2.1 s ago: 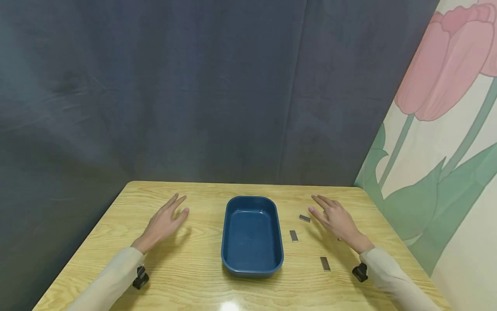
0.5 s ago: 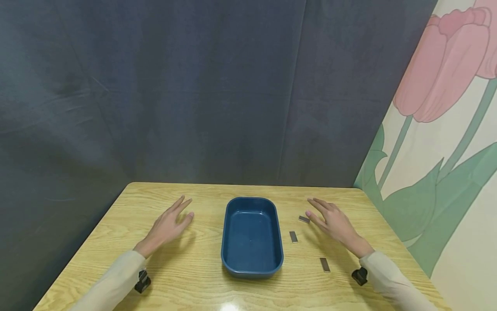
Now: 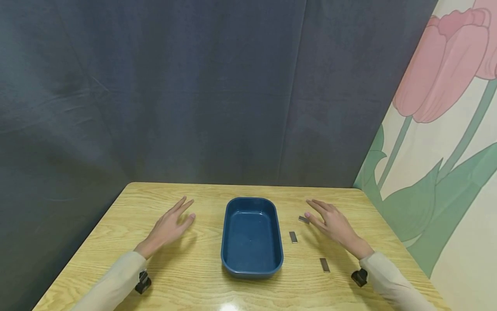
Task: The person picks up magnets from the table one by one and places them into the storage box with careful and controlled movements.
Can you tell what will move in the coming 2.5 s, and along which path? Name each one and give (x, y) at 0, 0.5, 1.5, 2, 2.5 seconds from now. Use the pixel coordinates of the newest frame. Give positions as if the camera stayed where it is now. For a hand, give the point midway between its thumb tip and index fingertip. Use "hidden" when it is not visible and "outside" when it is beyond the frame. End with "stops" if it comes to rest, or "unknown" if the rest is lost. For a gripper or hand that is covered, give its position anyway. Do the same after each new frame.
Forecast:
left hand: (199, 207) (200, 209) (205, 212) (209, 214) (211, 215)
right hand: (313, 208) (311, 210) (308, 212) (307, 213) (304, 216)

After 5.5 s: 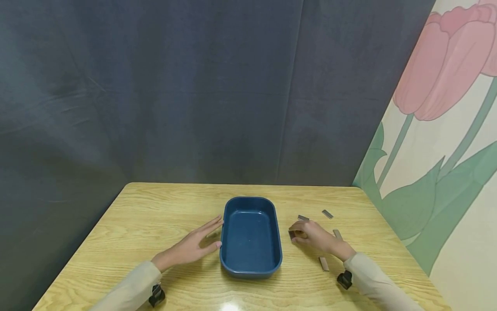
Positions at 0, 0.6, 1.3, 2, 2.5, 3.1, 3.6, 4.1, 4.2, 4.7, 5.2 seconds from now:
small rectangular metal magnet: (292, 236) (293, 236) (292, 236) (292, 236) (293, 236) (293, 235) (292, 233) (290, 229) (290, 227) (287, 223) (279, 224)
right hand: (296, 235) (296, 235) (296, 236) (295, 236) (296, 233) (297, 230) (296, 228) (294, 222) (294, 221) (292, 217) (285, 217)

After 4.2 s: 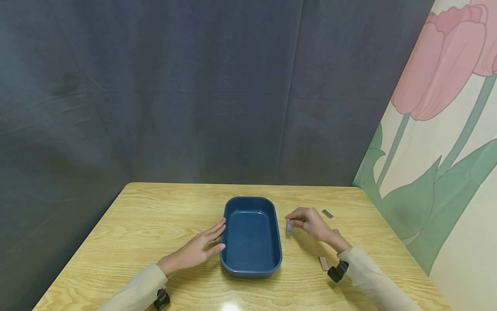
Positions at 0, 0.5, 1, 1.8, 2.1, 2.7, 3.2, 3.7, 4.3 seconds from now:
small rectangular metal magnet: (289, 226) (286, 222) (278, 223) (267, 230) (264, 230) (259, 234) (255, 238) (252, 240) (247, 245)
right hand: (293, 220) (291, 217) (284, 217) (272, 225) (269, 225) (264, 229) (260, 232) (257, 236) (252, 240)

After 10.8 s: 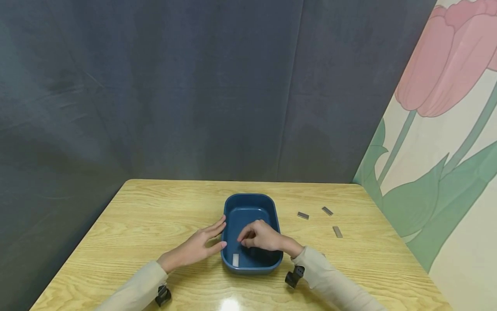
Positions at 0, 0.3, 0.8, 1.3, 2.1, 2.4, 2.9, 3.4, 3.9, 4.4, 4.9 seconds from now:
right hand: (245, 243) (246, 242) (249, 239) (250, 238) (253, 238) (254, 238) (257, 237) (261, 235) (264, 235) (268, 235) (271, 232)

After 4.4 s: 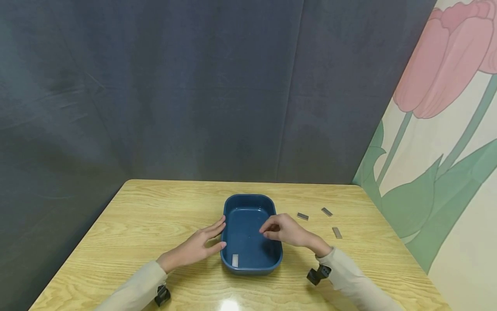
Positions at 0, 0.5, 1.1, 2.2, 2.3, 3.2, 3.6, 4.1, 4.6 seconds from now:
right hand: (268, 234) (271, 232) (278, 230) (290, 229) (292, 230) (300, 238) (301, 239) (303, 240) (305, 241)

